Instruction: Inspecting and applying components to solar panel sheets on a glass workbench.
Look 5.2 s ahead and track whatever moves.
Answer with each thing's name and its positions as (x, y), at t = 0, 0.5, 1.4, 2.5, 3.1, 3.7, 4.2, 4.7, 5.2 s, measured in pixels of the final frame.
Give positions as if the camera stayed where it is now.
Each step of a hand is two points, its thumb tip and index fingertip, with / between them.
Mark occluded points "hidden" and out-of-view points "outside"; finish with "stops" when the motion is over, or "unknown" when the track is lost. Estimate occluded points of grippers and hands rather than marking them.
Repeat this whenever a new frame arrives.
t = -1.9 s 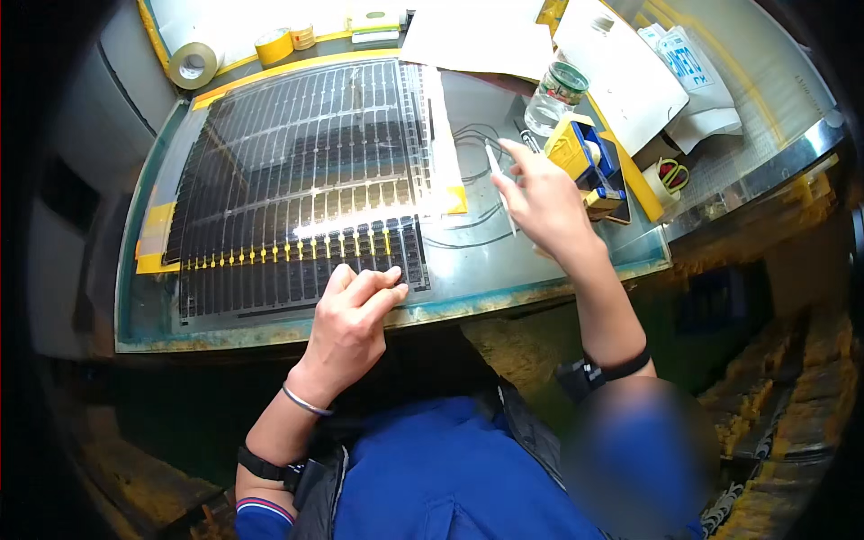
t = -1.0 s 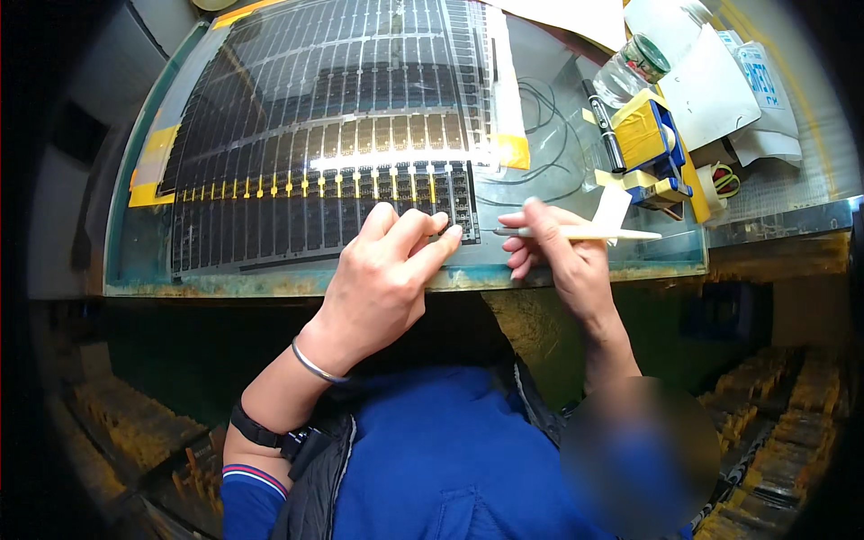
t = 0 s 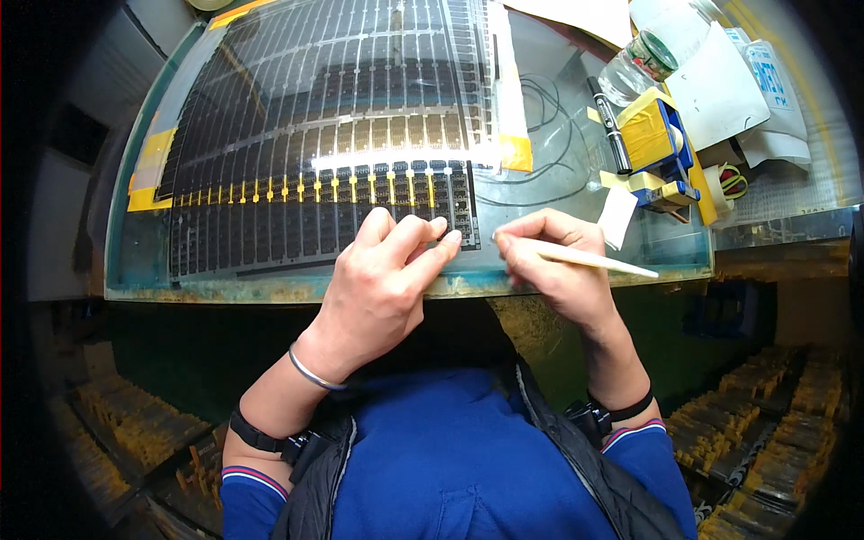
black patterned transparent film sheet: (335, 128) (325, 122) (323, 119) (296, 124) (303, 148) (306, 153) (321, 121) (326, 105) (335, 99)
white pen-shaped craft knife: (578, 258) (595, 237) (586, 213) (603, 214) stops
left hand: (413, 262)/(454, 235) (407, 247)/(440, 227) (457, 320)/(451, 301) (448, 301)/(474, 304) (416, 283)/(465, 307) (421, 279)/(466, 310) (444, 241)/(481, 254) (423, 223)/(455, 250) (414, 214)/(445, 234)
right hand: (502, 244)/(499, 238) (529, 230)/(520, 235) (596, 181)/(582, 144) (484, 281)/(484, 272) (482, 308)/(475, 293) (483, 301)/(469, 299) (514, 277)/(555, 228) (704, 182)/(703, 176) (675, 171)/(674, 175)

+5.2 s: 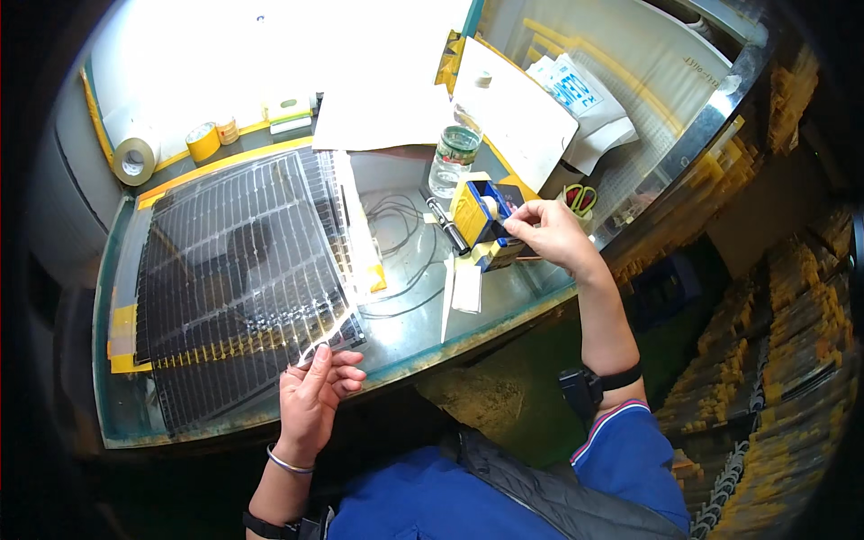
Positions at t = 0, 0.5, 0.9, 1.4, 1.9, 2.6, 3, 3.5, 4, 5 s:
black patterned transparent film sheet: (246, 281) (246, 282) (244, 285) (236, 296) (235, 296) (237, 294) (224, 291) (161, 280) (233, 312) (235, 311)
left hand: (317, 345)/(343, 352) (319, 348)/(345, 352) (327, 350)/(354, 351) (327, 353)/(358, 351) (328, 352)/(359, 352) (329, 357)/(359, 358) (255, 376)/(271, 381) (137, 418)/(139, 401) (126, 396)/(124, 388) (356, 381)/(350, 374)
right hand: (506, 227)/(511, 229) (521, 243)/(532, 237) (427, 328)/(433, 318) (379, 343)/(376, 335) (378, 341)/(376, 332) (365, 336)/(373, 359) (369, 350)/(382, 401) (383, 322)/(371, 317) (401, 316)/(392, 333) (379, 357)/(363, 375)

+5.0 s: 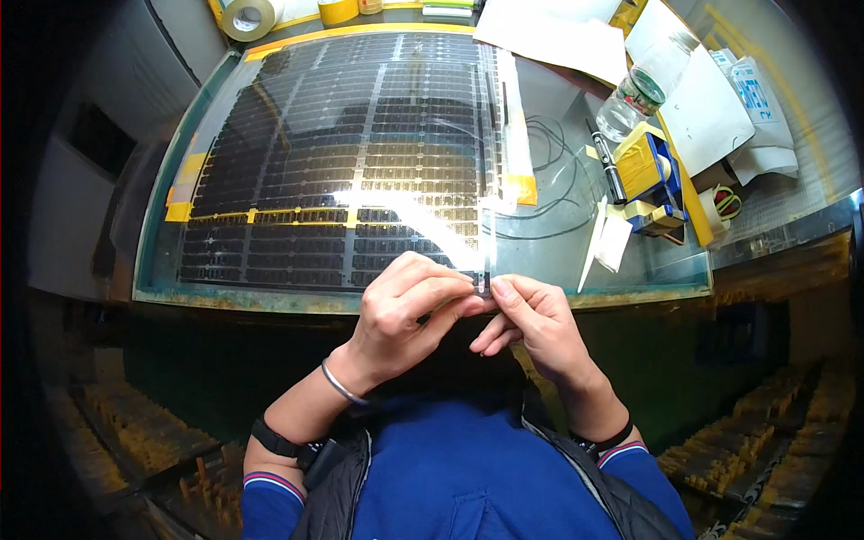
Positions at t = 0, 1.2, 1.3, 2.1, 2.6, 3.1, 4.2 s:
left hand: (466, 298)/(466, 288) (458, 292)/(467, 292) (459, 291)/(468, 292) (470, 290)/(477, 280) (467, 287)/(472, 277) (462, 297)/(468, 286) (466, 300)/(480, 275)

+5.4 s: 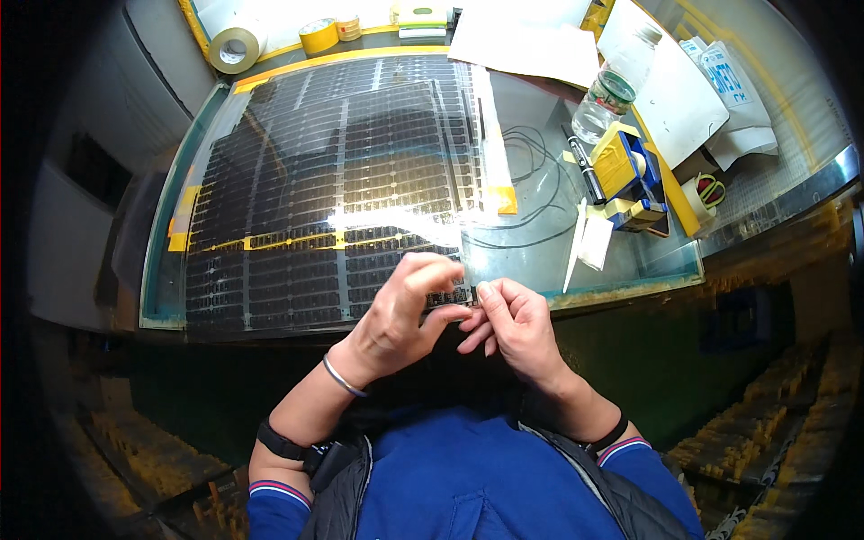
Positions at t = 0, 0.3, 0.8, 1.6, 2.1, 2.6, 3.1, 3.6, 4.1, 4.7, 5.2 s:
folded white wipe: (594, 239) (594, 239) (594, 239) (594, 239) (594, 239) (594, 239) (594, 239) (594, 239) (594, 239) (599, 267) (702, 70)
left hand: (457, 305)/(460, 277) (458, 310)/(465, 288) (437, 339)/(433, 343) (462, 310)/(466, 299) (466, 310)/(472, 297) (468, 311)/(474, 305) (459, 300)/(465, 307) (422, 294)/(429, 294) (425, 291)/(433, 287) (430, 299)/(438, 291) (435, 303)/(439, 301)
right hand: (481, 285)/(470, 306) (482, 285)/(470, 304) (492, 294)/(493, 276) (487, 300)/(506, 277) (479, 310)/(506, 287) (476, 311)/(503, 296) (488, 309)/(509, 290) (674, 304)/(688, 308) (660, 303)/(670, 302) (576, 318)/(605, 278) (701, 87)/(700, 64)

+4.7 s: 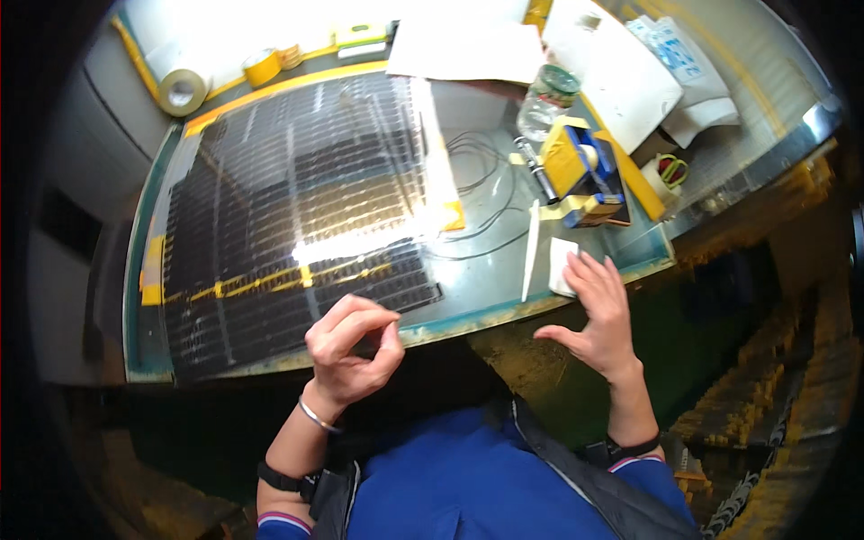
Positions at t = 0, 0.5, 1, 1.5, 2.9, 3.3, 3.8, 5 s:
folded white wipe: (564, 266) (654, 48) (591, 18) (669, 37) (462, 305) (424, 319) (438, 328) (522, 222)
clear plastic bottle with white cap: (572, 54) (572, 54) (577, 51) (590, 28) (577, 53) stops
left hand: (393, 322)/(398, 314) (399, 325)/(401, 323) (403, 326)/(402, 323) (404, 325)/(404, 324) (369, 345)/(378, 335) (372, 349)/(377, 343) (374, 347)/(378, 342) (428, 368)/(435, 372)
right hand: (548, 320)/(573, 276) (654, 66)/(651, 42) (599, 36)/(594, 15) (668, 29)/(664, 32) (478, 316)/(449, 298) (441, 341)/(412, 321) (444, 341)/(427, 329) (449, 371)/(438, 367)

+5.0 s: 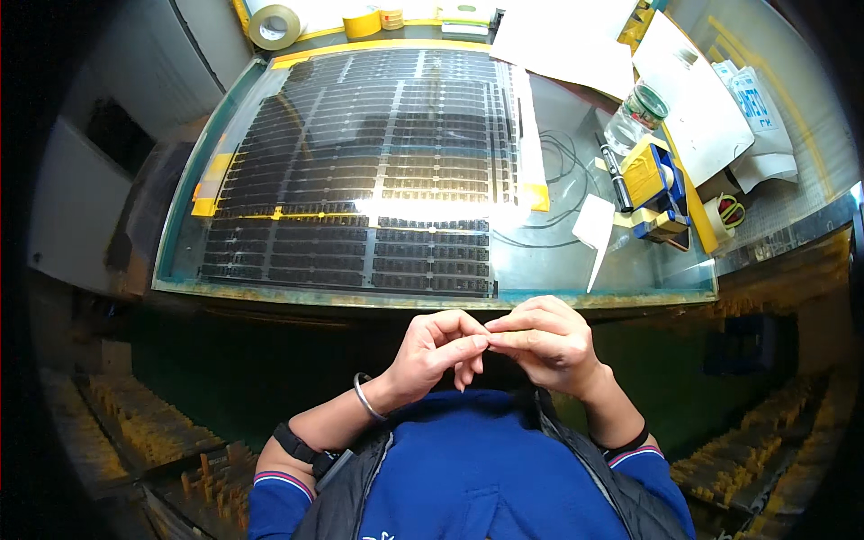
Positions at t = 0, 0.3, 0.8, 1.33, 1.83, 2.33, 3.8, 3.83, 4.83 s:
black patterned transparent film sheet: (367, 178) (367, 178) (364, 188) (367, 190) (373, 178) (376, 162) (376, 158) (376, 158) (371, 168)
left hand: (481, 338)/(485, 344) (477, 341)/(490, 345) (454, 307)/(476, 320) (457, 302)/(483, 314) (465, 291)/(490, 302) (467, 258)/(483, 265) (457, 261)/(475, 269) (457, 261)/(474, 267) (473, 262)/(495, 260)
right hand: (501, 346)/(495, 338) (493, 343)/(499, 336) (504, 321)/(509, 314) (504, 324)/(504, 309) (518, 303)/(513, 296) (676, 234)/(683, 226) (664, 248)/(679, 240) (657, 246)/(673, 235) (516, 270)/(515, 264)

